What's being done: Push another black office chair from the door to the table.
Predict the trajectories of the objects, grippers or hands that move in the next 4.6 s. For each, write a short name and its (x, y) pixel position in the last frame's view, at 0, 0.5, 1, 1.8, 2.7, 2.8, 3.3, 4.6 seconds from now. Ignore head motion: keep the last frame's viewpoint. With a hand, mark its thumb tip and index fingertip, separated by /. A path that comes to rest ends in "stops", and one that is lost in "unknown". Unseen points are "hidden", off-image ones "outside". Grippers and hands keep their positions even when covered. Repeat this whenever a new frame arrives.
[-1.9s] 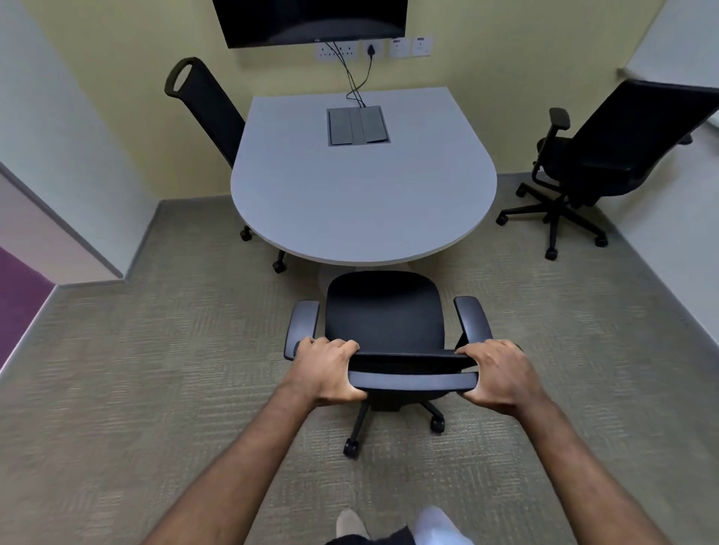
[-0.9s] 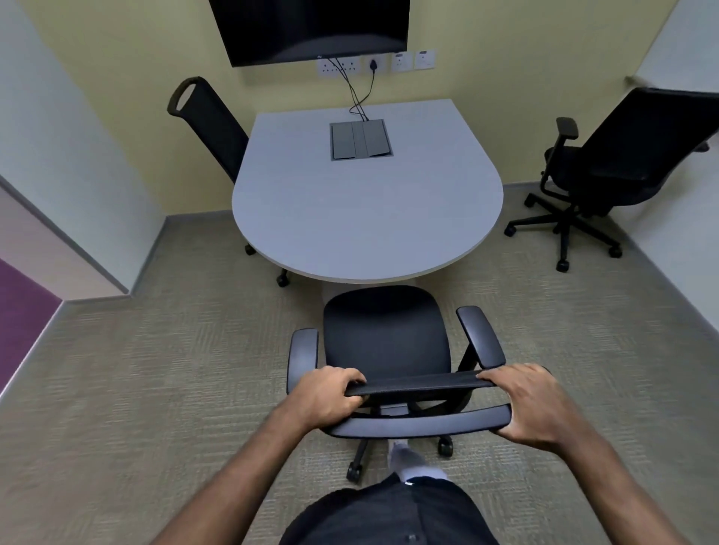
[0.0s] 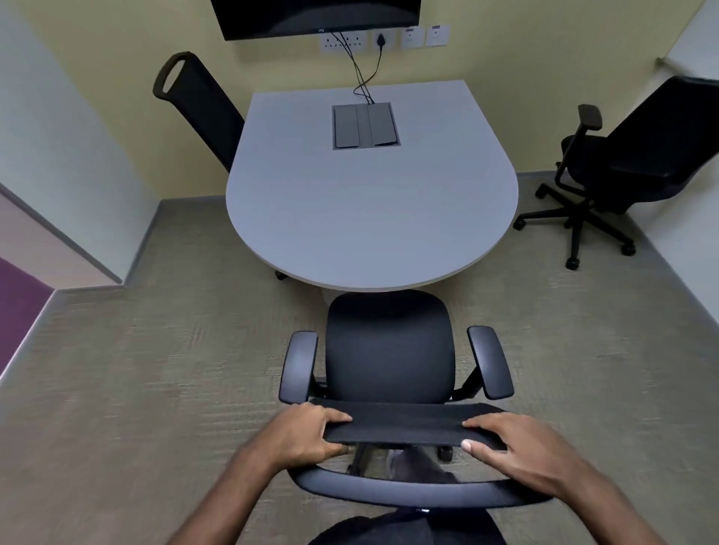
black office chair: (392, 388) (390, 397) (385, 403) (396, 402) (402, 399) (402, 398) (402, 400) (394, 403)
left hand: (352, 447)/(352, 410) (353, 419)/(347, 419) (345, 414)/(329, 432) (340, 411)/(333, 418) (314, 421)/(315, 439) (314, 423)/(319, 437) (315, 430)/(316, 433) (309, 440)/(312, 441)
right hand: (467, 440)/(462, 419) (473, 420)/(468, 422) (467, 409)/(470, 416) (492, 406)/(504, 431) (515, 416)/(530, 439) (519, 420)/(528, 440) (524, 428)/(527, 437) (523, 424)/(525, 415)

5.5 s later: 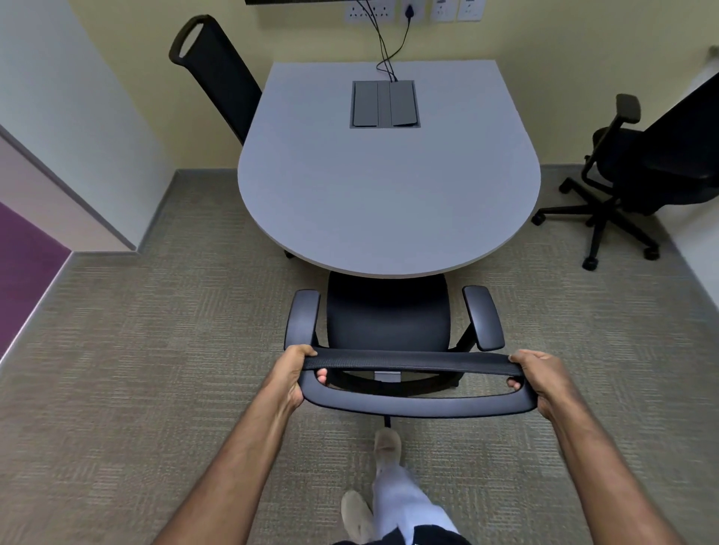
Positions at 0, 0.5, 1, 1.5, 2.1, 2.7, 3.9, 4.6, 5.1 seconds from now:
black office chair: (390, 346) (392, 322) (391, 321) (384, 334) (373, 311) (369, 281) (370, 294) (372, 289) (376, 296)
left hand: (312, 359)/(317, 357) (309, 326)/(311, 323) (308, 322)/(309, 318) (305, 342)/(308, 342) (296, 316)/(298, 314) (296, 273)/(295, 269) (294, 268)/(298, 271) (305, 263)/(310, 270) (306, 267)/(310, 276)
right hand: (510, 360)/(508, 359) (501, 336)/(498, 336) (500, 335)/(499, 335) (501, 356)/(496, 351) (483, 325)/(478, 321) (471, 291)/(468, 291) (463, 278)/(463, 283) (451, 264)/(448, 279) (451, 268)/(449, 282)

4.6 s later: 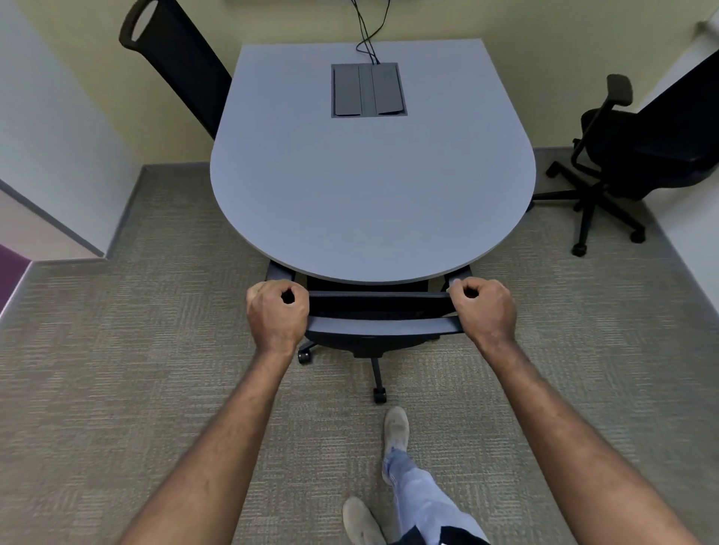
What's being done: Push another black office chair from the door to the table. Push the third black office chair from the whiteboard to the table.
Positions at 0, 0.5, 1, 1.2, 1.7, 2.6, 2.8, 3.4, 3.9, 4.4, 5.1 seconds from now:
black office chair: (371, 312) (367, 311) (363, 309) (337, 317) (380, 325) stops
black office chair: (644, 149) (644, 149) (644, 149) (644, 149) (644, 149) (644, 149) (644, 149) (647, 149) (636, 154) (634, 156) (599, 150)
left hand: (293, 287)/(298, 294) (294, 292)/(299, 301) (390, 296)/(382, 301) (495, 285)/(477, 289) (674, 282)/(645, 276) outside outside outside outside outside outside
right hand: (457, 280)/(454, 296) (457, 284)/(455, 299) (509, 303)/(505, 297) (579, 317)/(575, 309) outside outside outside outside outside outside outside

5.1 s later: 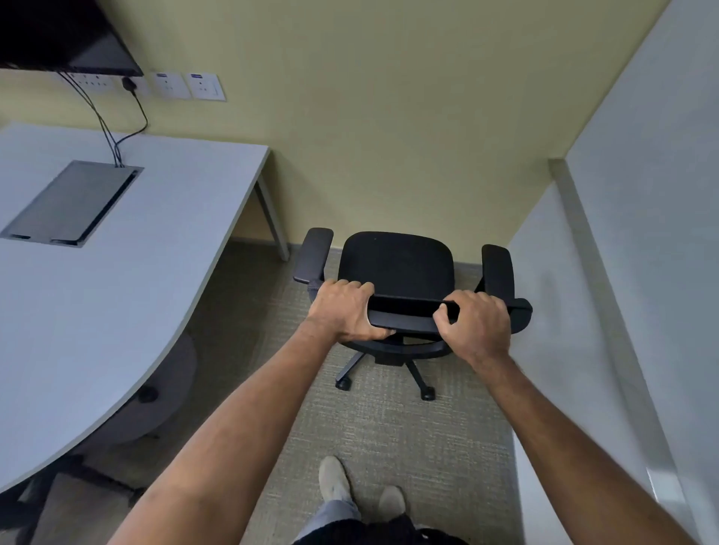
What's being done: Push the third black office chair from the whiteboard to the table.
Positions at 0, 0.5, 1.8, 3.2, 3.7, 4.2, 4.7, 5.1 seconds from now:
black office chair: (397, 301) (342, 299) (308, 309) (330, 323) (336, 332) (338, 332) (341, 335) (342, 338)
left hand: (396, 331)/(364, 299) (347, 330)/(310, 310) (353, 307)/(309, 303) (221, 336)/(214, 358) (202, 327)/(216, 343) (203, 328)/(214, 346) (216, 337)/(225, 352) (217, 338)/(226, 353)
right hand: (444, 305)/(450, 310) (389, 288)/(389, 288) (367, 248)/(361, 247) (308, 302)/(315, 299) (300, 309)/(307, 305) (303, 306)/(309, 303) (301, 307)/(308, 304) (296, 310)/(304, 306)

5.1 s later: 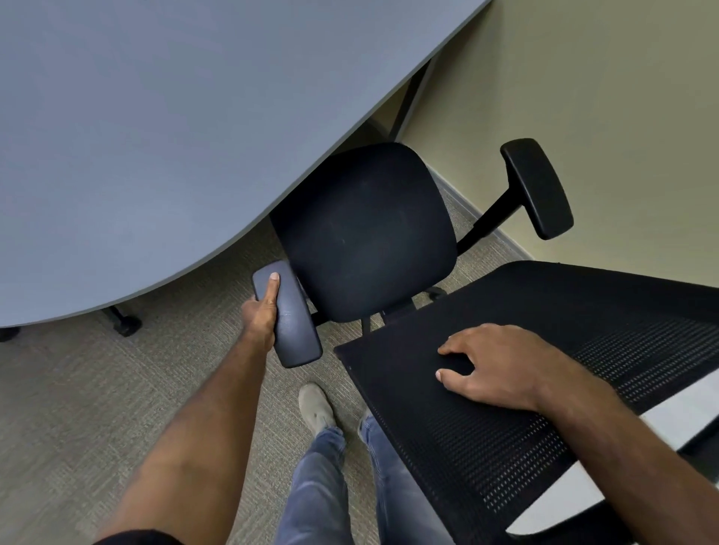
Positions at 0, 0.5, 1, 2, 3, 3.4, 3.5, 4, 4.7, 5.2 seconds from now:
black office chair: (401, 310) (418, 316) (437, 302) (443, 280) (438, 277) (435, 277) (436, 277) (435, 277) (434, 279) (440, 286)
left hand: (280, 275)/(280, 294) (367, 292)/(352, 283) (506, 309)/(479, 291) (486, 298)/(452, 291) (477, 300)/(442, 296) (476, 301)/(441, 296) (476, 302)/(441, 297) (476, 300)/(441, 295) (478, 297)/(443, 293) (470, 305)/(430, 304)
right hand: (433, 372)/(434, 345) (449, 365)/(454, 344) (532, 277)/(530, 259) (526, 175)/(533, 151) (519, 151)/(513, 182) (510, 163)/(509, 189) (508, 166)/(507, 190) (499, 176)/(498, 196) (494, 173)/(496, 190) (491, 201)/(500, 175)

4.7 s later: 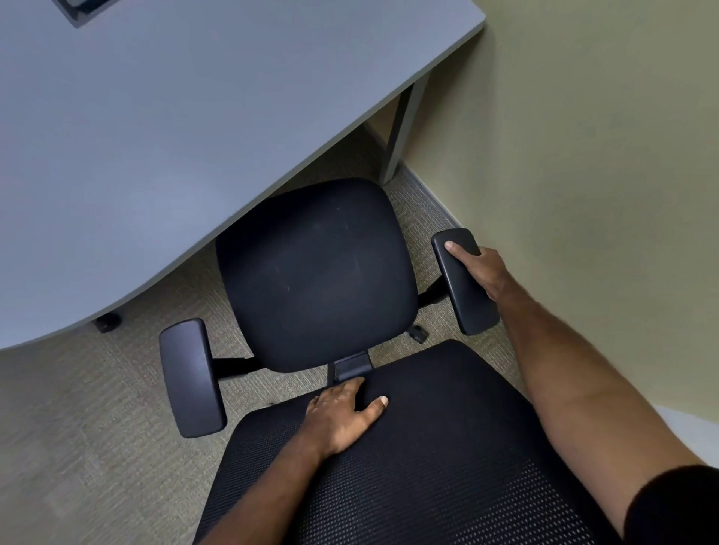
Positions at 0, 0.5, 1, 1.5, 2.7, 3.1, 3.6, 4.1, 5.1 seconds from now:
black office chair: (351, 360) (344, 376) (330, 416) (300, 507) outside (179, 515) (195, 361) (230, 260) (252, 220)
left hand: (384, 397)/(361, 375) (362, 413)/(336, 391) (343, 475)/(319, 434) outside/(300, 516) outside outside/(205, 507) (153, 481)/(137, 335) (194, 347)/(168, 234) (229, 299)/(190, 203)
right hand: (445, 243)/(454, 257) (424, 283)/(447, 250) (399, 361)/(412, 319) (406, 507)/(427, 441) outside (363, 491)/(368, 457) (281, 297)/(297, 293) (301, 151)/(308, 160) (321, 103)/(319, 118)

